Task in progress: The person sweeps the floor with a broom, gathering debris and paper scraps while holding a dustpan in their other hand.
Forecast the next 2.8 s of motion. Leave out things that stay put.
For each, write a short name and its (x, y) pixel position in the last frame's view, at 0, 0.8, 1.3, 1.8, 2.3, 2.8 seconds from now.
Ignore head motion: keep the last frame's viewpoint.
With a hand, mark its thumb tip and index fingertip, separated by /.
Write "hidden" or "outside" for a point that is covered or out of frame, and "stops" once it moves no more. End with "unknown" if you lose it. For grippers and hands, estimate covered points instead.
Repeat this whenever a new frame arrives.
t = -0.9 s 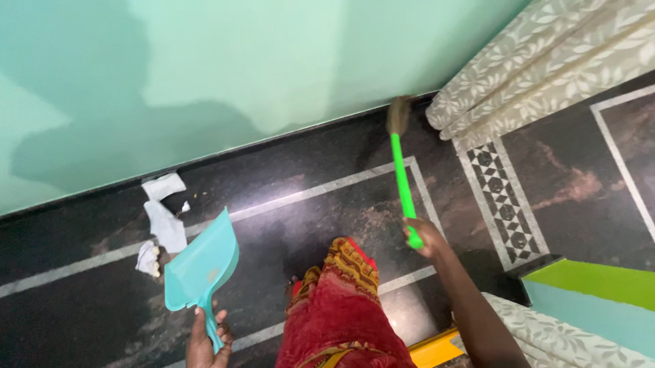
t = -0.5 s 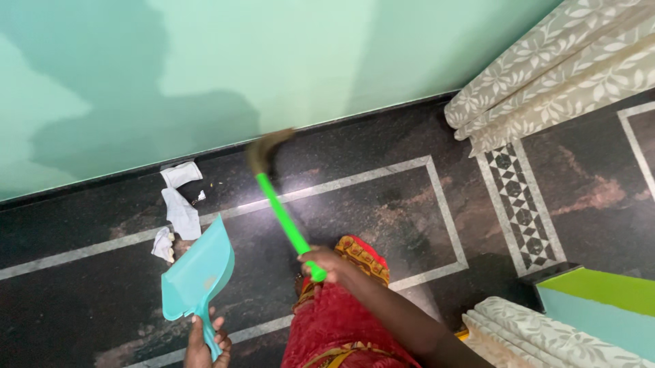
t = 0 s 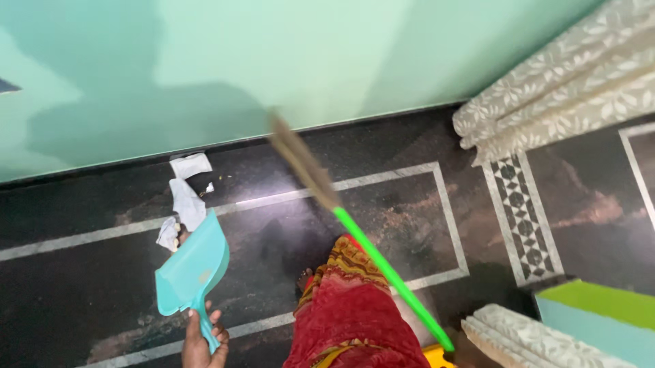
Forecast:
grass broom with green handle: (356, 230) (269, 217) (293, 243) (256, 228) (212, 250) (217, 247)
turquoise plastic dustpan: (193, 270) (177, 349) outside outside outside outside
left hand: (189, 313)/(207, 305) outside/(208, 367) outside outside outside outside
right hand: (424, 333)/(415, 326) (316, 249)/(314, 245) (336, 290)/(333, 288) (336, 261)/(333, 257) (233, 283)/(237, 282) (286, 287)/(289, 286)

